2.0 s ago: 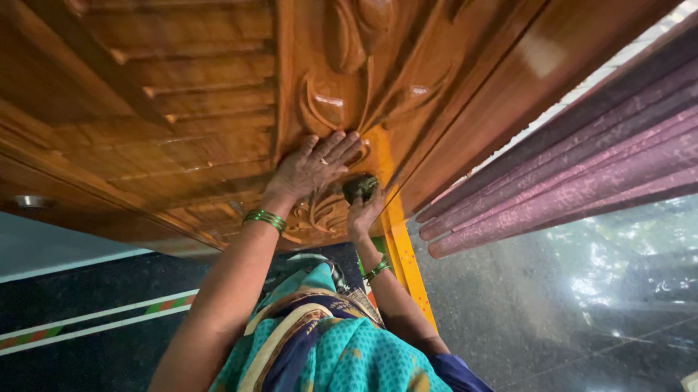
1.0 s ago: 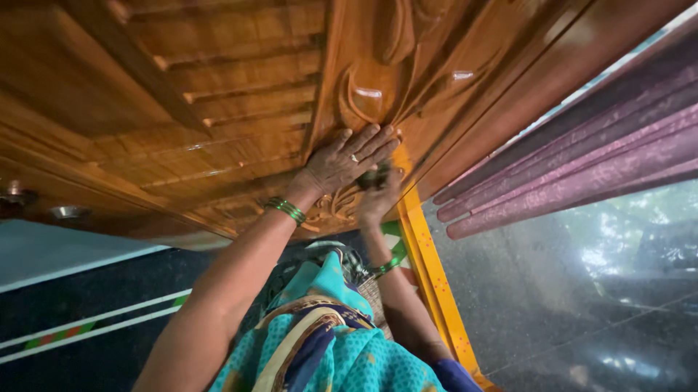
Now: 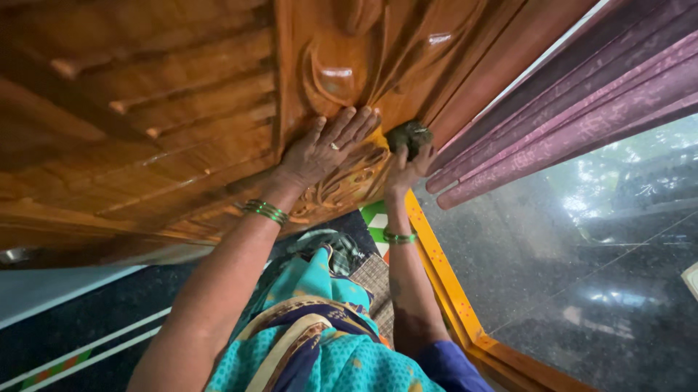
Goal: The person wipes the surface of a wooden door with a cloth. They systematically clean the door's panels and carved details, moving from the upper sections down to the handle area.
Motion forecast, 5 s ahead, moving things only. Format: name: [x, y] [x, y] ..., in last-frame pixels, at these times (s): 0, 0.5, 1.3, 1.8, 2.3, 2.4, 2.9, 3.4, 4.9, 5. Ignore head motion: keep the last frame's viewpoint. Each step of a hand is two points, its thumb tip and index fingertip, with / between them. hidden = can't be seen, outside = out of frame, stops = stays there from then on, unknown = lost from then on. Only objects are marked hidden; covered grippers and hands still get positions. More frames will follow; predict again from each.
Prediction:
green cleaning cloth: [408, 138] [375, 173] [346, 179] [369, 153] [295, 196] [285, 198] [297, 188] [243, 208] stops
left hand: [356, 140]/[372, 118] [357, 140]/[376, 118] [356, 142]/[373, 116] [328, 159]/[350, 133] [226, 177]/[227, 153] [227, 179]/[227, 155] [221, 180]/[218, 157] [222, 182]/[217, 158] [219, 177]/[210, 156] [218, 177]/[211, 156]
right hand: [398, 153]/[418, 144] [373, 175]/[378, 166] [371, 170]/[364, 157] [390, 147]/[382, 134] [303, 188]/[308, 170] [301, 187]/[306, 175] [300, 190]/[307, 171] [252, 206]/[255, 194] [236, 207]/[264, 184] [239, 204]/[260, 186]

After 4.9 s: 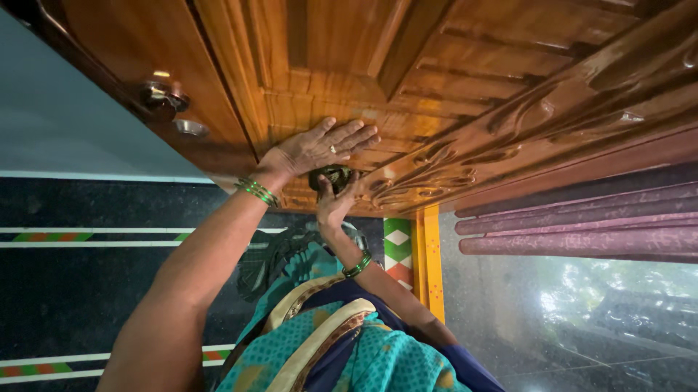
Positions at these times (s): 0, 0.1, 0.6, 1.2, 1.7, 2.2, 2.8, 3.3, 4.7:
green cleaning cloth: [332, 179] [331, 180] [338, 201] [329, 185] [326, 212] [332, 190] [334, 204] [330, 197] [330, 180]
left hand: [359, 153]/[379, 136] [358, 153]/[379, 135] [354, 159]/[381, 136] [356, 156]/[378, 134] [356, 158]/[379, 137] [356, 161]/[380, 139] [353, 162]/[380, 139] [361, 156]/[382, 136] [356, 169]/[381, 138]
right hand: [324, 179]/[356, 171] [327, 178]/[349, 170] [352, 202]/[353, 191] [343, 188]/[346, 176] [336, 215]/[343, 200] [338, 192]/[342, 181] [343, 208]/[344, 198] [343, 187]/[338, 181] [325, 187]/[331, 166]

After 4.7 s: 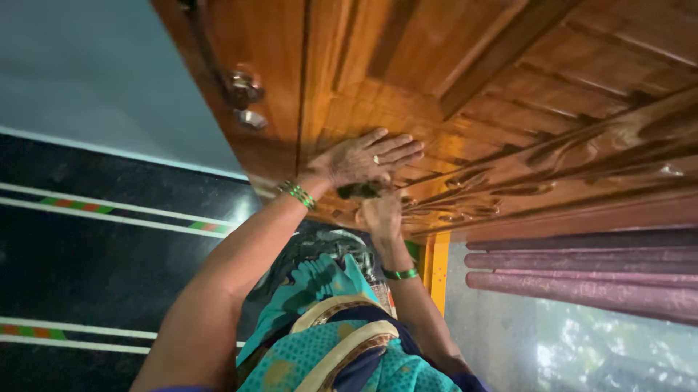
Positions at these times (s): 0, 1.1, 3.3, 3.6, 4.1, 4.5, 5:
green cleaning cloth: [361, 191] [285, 155] outside outside hidden hidden outside
left hand: [394, 184]/[425, 159] [269, 169]/[260, 143] outside outside unknown
right hand: [356, 196]/[364, 177] [296, 180]/[289, 160] [456, 120]/[447, 87] [454, 118]/[445, 89] [459, 113]/[446, 86] [458, 116]/[446, 84] [449, 115]/[440, 84]

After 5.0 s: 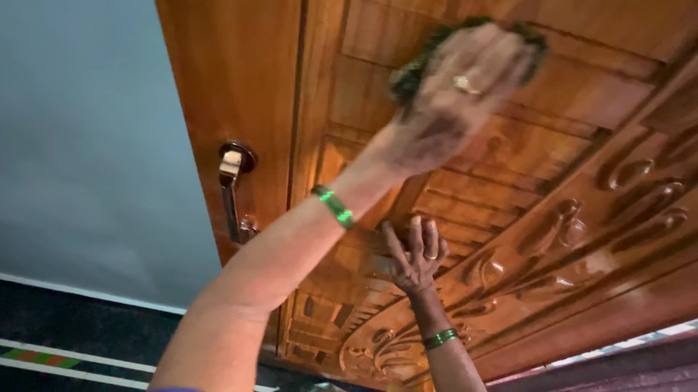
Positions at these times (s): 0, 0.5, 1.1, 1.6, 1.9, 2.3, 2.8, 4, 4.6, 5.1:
green cleaning cloth: [464, 52] [481, 44] [313, 85] [535, 173] [525, 128] [424, 95] [313, 143] [310, 138] [419, 179] [507, 218]
left hand: [478, 53]/[513, 22] [500, 58]/[541, 46] [362, 113]/[358, 80] [525, 195]/[576, 181] [502, 150]/[552, 140] [411, 144]/[427, 103] [348, 162]/[344, 144] [328, 161]/[336, 145] [438, 237]/[454, 181] [494, 240]/[523, 224]
right hand: [399, 244]/[388, 224] [402, 245]/[387, 224] [400, 247]/[385, 223] [385, 252]/[387, 227] [393, 251]/[386, 232] [397, 257]/[383, 227] [394, 252]/[380, 230] [394, 251]/[378, 232] [503, 242]/[551, 227] [494, 236]/[532, 220]

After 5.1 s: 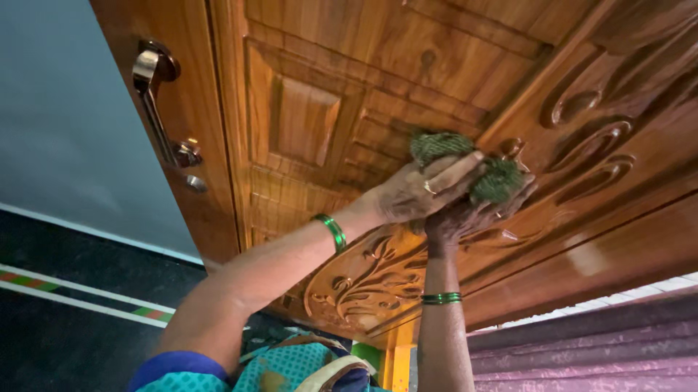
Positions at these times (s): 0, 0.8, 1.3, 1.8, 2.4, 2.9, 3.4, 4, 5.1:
green cleaning cloth: [467, 163] [363, 126] [266, 85] [291, 141] [251, 163] [227, 67] [354, 138] [413, 175] [363, 183]
left hand: [452, 186]/[481, 169] [346, 148]/[361, 125] [297, 103]/[298, 88] [318, 156]/[305, 142] [262, 186]/[270, 170] [235, 94]/[253, 67] [380, 160]/[397, 134] [432, 204]/[456, 194] [385, 210]/[393, 189]

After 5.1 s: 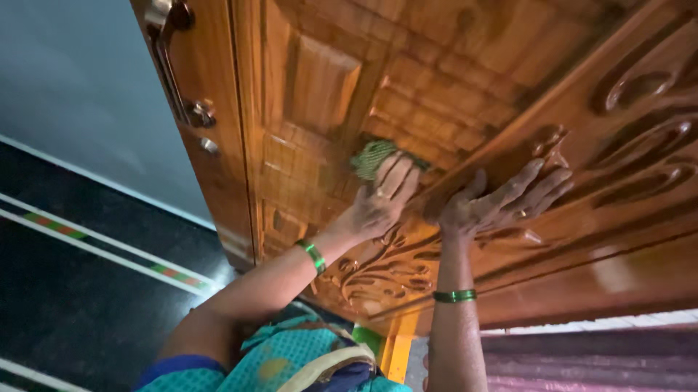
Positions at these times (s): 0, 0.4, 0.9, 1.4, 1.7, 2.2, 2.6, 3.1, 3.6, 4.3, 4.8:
green cleaning cloth: [382, 160] [409, 185] [354, 164] [294, 149] [398, 211] [322, 206] [206, 153] [190, 156] [243, 187] [355, 182] [268, 153]
left hand: [402, 191]/[413, 170] [407, 206]/[427, 193] [353, 179]/[370, 174] [309, 185]/[323, 162] [376, 221]/[411, 222] [305, 215]/[329, 218] [210, 175]/[219, 160] [197, 167]/[186, 145] [245, 188]/[231, 178] [344, 197]/[357, 179] [261, 179]/[271, 155]
right hand: [485, 175]/[541, 162] [484, 178]/[538, 167] [492, 182]/[544, 172] [497, 187]/[552, 179] [495, 191]/[548, 185] [501, 187]/[543, 182] [499, 182]/[542, 183] [507, 185]/[547, 185] [505, 182]/[550, 183] [503, 185]/[558, 177] [505, 185]/[560, 179]

